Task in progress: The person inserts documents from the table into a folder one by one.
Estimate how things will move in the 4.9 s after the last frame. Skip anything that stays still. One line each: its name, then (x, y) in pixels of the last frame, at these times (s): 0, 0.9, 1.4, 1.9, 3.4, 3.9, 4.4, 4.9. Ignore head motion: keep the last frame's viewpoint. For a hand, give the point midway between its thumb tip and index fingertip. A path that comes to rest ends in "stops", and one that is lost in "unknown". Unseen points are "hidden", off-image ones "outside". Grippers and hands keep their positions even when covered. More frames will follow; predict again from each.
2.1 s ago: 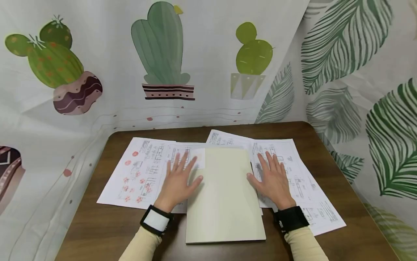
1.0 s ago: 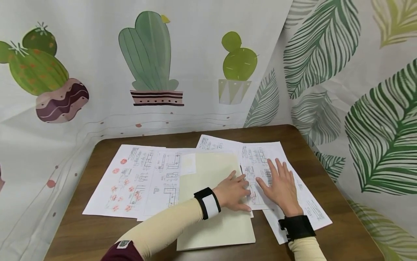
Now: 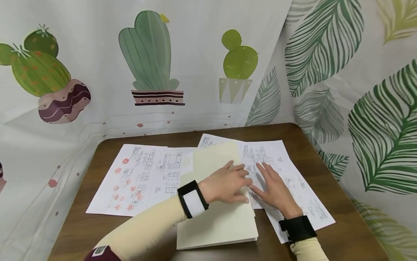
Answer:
cream folder with metal clip: (217, 194) (197, 199) (186, 198) (186, 198) (192, 196) stops
left hand: (246, 192) (190, 175) (144, 178) (115, 194) (188, 202) stops
right hand: (252, 175) (220, 196) (226, 194) (229, 194) unknown

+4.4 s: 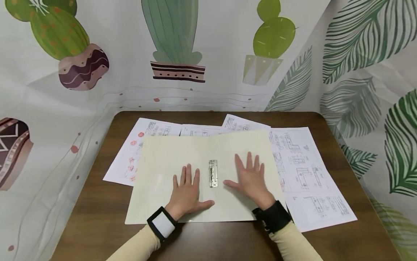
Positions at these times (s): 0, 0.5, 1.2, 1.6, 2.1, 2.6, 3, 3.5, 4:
right hand: (229, 169) (216, 172) (216, 172) (216, 169) (209, 154) (216, 151) (233, 163) unknown

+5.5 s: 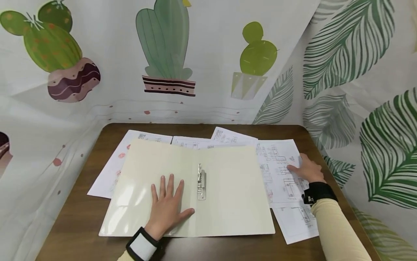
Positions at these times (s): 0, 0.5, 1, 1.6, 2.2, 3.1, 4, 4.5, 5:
white technical drawing sheet: (281, 172) (282, 171) (283, 172) (286, 171) (303, 156) (299, 133) (248, 168) (237, 180) (232, 186)
right hand: (292, 160) (293, 161) (297, 159) (303, 162) (325, 147) (323, 128) (267, 157) (254, 166) (248, 171)

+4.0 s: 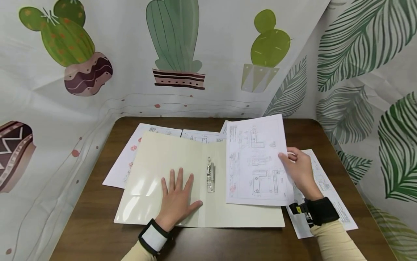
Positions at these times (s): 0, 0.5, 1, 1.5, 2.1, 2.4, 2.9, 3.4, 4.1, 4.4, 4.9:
white technical drawing sheet: (257, 162) (247, 174) (241, 180) stops
right hand: (277, 151) (264, 160) (258, 165) (258, 165) (257, 166) (257, 168) (258, 170) (261, 169) stops

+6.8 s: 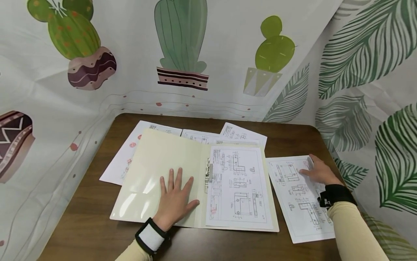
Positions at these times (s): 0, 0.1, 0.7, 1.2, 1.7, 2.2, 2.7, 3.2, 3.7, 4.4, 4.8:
white technical drawing sheet: (306, 196) (305, 196) (305, 196) (305, 196) (302, 194) (302, 194) (302, 194) (302, 196) (303, 196) (310, 182) (314, 176)
right hand: (304, 163) (303, 163) (301, 164) (302, 164) (302, 164) (307, 162) (317, 163) (318, 170) (319, 170) (335, 158) (341, 151)

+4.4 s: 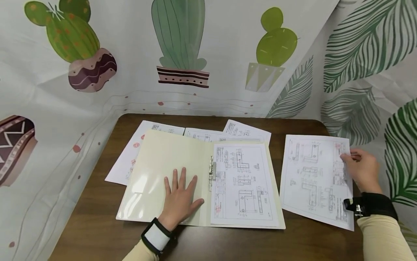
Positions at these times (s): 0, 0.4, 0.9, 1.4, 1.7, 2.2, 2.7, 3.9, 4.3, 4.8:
white technical drawing sheet: (317, 179) (321, 172) (325, 162) (324, 151) (313, 152) (292, 158) (276, 161) (251, 179) (247, 181) (245, 181)
right hand: (342, 154) (349, 146) (359, 136) (360, 128) (345, 129) (316, 133) (297, 137) (268, 150) (263, 152) (260, 152)

